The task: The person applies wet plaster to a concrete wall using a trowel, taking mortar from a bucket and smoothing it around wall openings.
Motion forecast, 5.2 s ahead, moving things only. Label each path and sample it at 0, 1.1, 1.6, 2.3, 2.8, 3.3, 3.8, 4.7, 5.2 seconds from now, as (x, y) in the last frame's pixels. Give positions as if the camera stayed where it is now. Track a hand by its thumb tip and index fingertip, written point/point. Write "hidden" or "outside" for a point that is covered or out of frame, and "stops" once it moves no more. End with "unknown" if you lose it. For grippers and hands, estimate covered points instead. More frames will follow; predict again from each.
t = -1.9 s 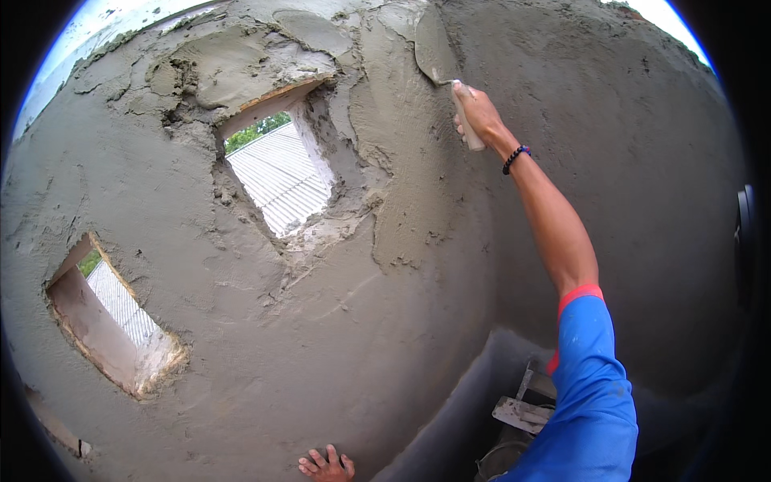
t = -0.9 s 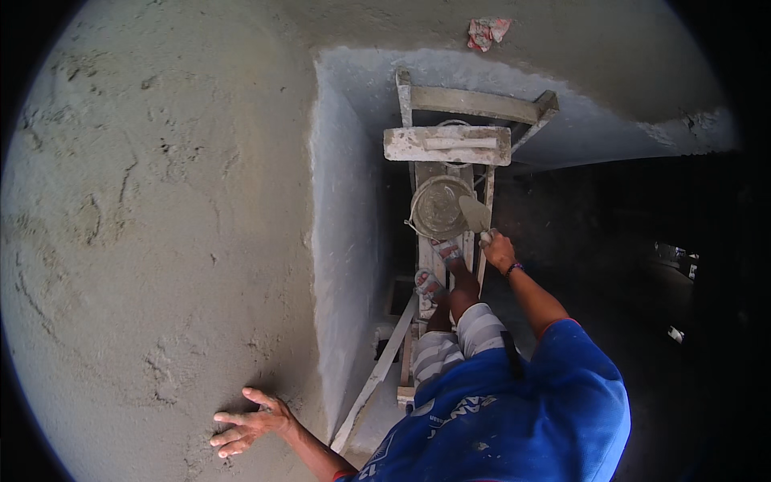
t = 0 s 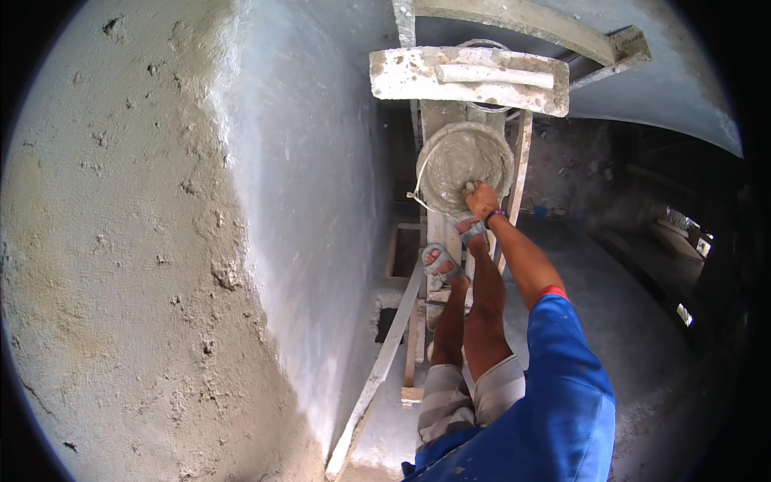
pointed trowel with wooden handle: (470, 189) (486, 172) hidden hidden hidden hidden hidden hidden hidden
left hand: outside outside (214, 446)/(184, 471) (209, 433)/(179, 457) unknown
right hand: (466, 189)/(473, 187) (493, 226)/(488, 217) unknown

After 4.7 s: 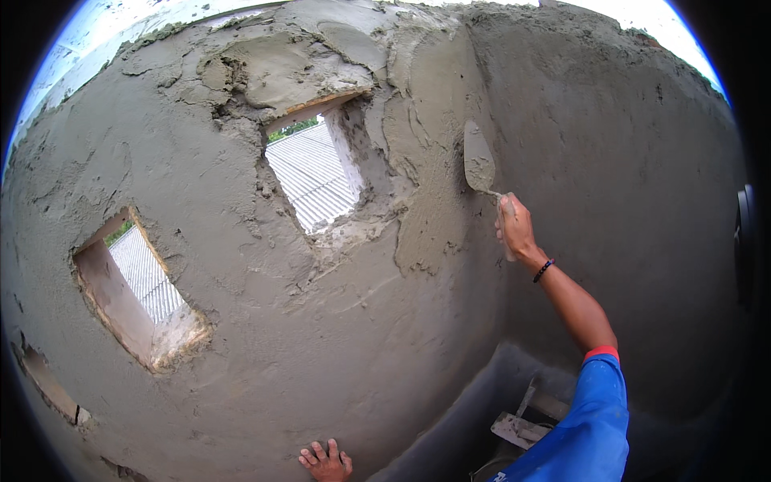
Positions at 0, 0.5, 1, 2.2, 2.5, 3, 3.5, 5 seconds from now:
pointed trowel with wooden handle: (481, 169) (462, 54) (499, 173) (493, 226) (481, 278) (452, 308) (432, 324) (516, 481)
left hand: (340, 455)/(329, 439) (342, 454)/(329, 441) (343, 456)/(329, 442) (335, 455)/(325, 442) (335, 454)/(325, 440) (340, 453)/(329, 439) (344, 450)/(334, 437) outside
right hand: (501, 197)/(499, 215) (485, 67)/(482, 82) (515, 188)/(506, 204) (504, 250)/(495, 263) (490, 295)/(483, 309) (462, 323)/(454, 335) (443, 338)/(433, 349) outside

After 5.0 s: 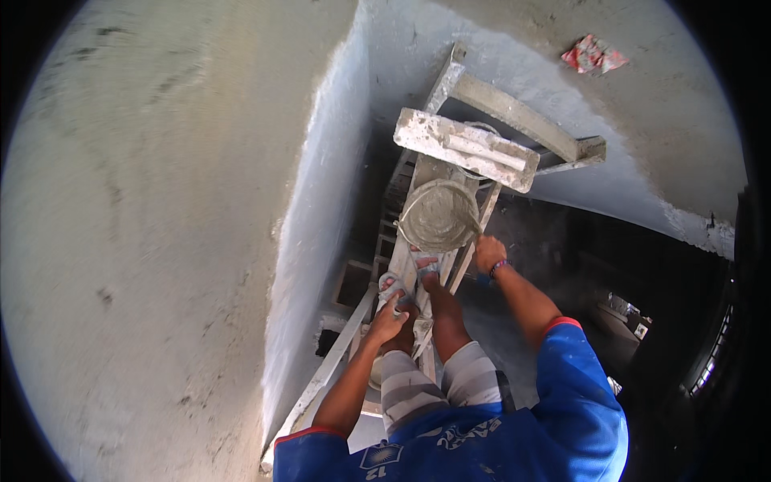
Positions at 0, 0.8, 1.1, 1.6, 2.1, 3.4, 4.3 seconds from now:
pointed trowel with wooden handle: (471, 224) (463, 219) (455, 195) (469, 211) (445, 251) (411, 326) hidden
mortar bucket with wire handle: (438, 216) (447, 214) (445, 207) (447, 206) (429, 239) (397, 319) (359, 314)
left hand: (408, 318)/(397, 298) (436, 244)/(426, 241) (434, 232)/(426, 226) (431, 227)/(425, 217) (407, 255)/(399, 239) (359, 337)/(344, 314) (336, 335)/(314, 316)
right hand: (480, 251)/(482, 248) (467, 230)/(470, 225) (459, 205)/(460, 203) (479, 220)/(477, 215) (470, 259)/(465, 250) (474, 342)/(473, 317) unknown

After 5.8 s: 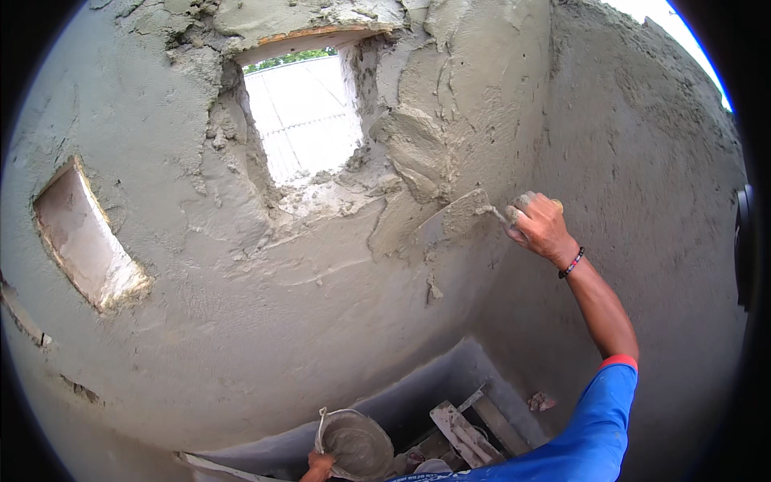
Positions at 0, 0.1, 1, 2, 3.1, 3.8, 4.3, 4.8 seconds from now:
pointed trowel with wooden handle: (464, 214) (453, 167) (489, 105) (421, 126) (401, 90) (432, 174) (487, 121) (452, 132)
right hand: (512, 228)/(510, 213) (510, 182)/(510, 171) (573, 161)/(581, 152) (523, 129)/(539, 131) (462, 101)/(477, 108) (520, 207)/(527, 203) (548, 174)/(563, 168) (515, 148)/(524, 144)

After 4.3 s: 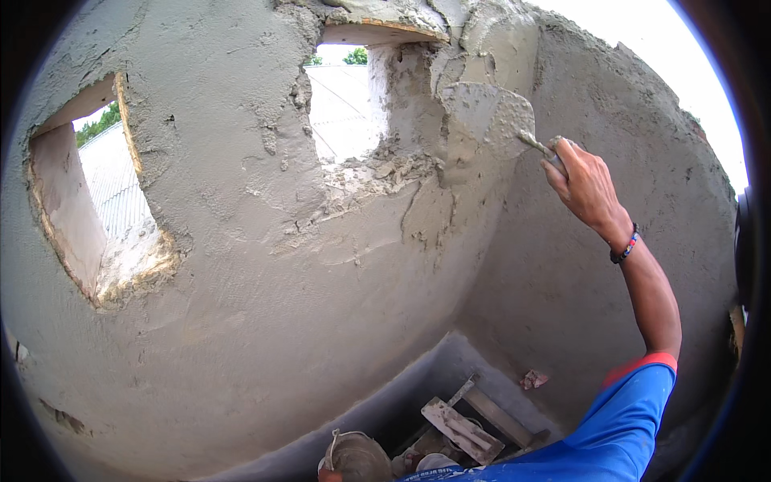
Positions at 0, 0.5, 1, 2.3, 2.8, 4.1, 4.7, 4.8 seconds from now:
pointed trowel with wooden handle: (496, 120) (458, 130) (480, 68) (487, 161) (457, 171) (422, 342) (393, 417) (395, 415)
mortar bucket with wire handle: hidden hidden hidden hidden hidden (341, 460) (354, 444) (355, 441)
right hand: (544, 162)/(556, 158) (509, 146)/(518, 142) (515, 96)/(523, 91) (496, 196)/(503, 201) (470, 216)/(477, 224) (446, 373)/(452, 368) (430, 414)/(424, 410) (426, 415)/(421, 411)

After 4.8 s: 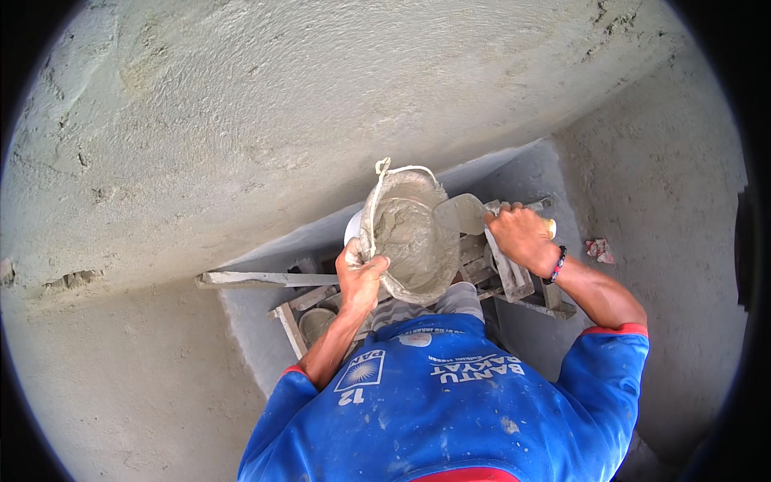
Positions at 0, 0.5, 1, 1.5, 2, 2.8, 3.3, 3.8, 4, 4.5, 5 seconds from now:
pointed trowel with wooden handle: (465, 214) (443, 239) (648, 122) hidden hidden hidden hidden hidden hidden hidden hidden
mortar bucket with wire handle: (410, 236) (425, 226) (466, 222) (491, 202) (490, 203) (491, 197) (492, 200) (475, 206) (467, 208) (453, 219) (438, 216)
left hand: (385, 260)/(379, 249) (393, 254)/(387, 240) (423, 221)/(411, 210) (447, 201)/(434, 196) (450, 204)/(439, 199) (454, 205)/(454, 199) (456, 209)/(453, 200) (448, 214)/(440, 203) (442, 217)/(429, 202) (425, 227)/(414, 209) (408, 229)/(398, 215)
right hand: (500, 231)/(496, 222) (491, 265)/(491, 249) (711, 208)/(727, 178) unknown

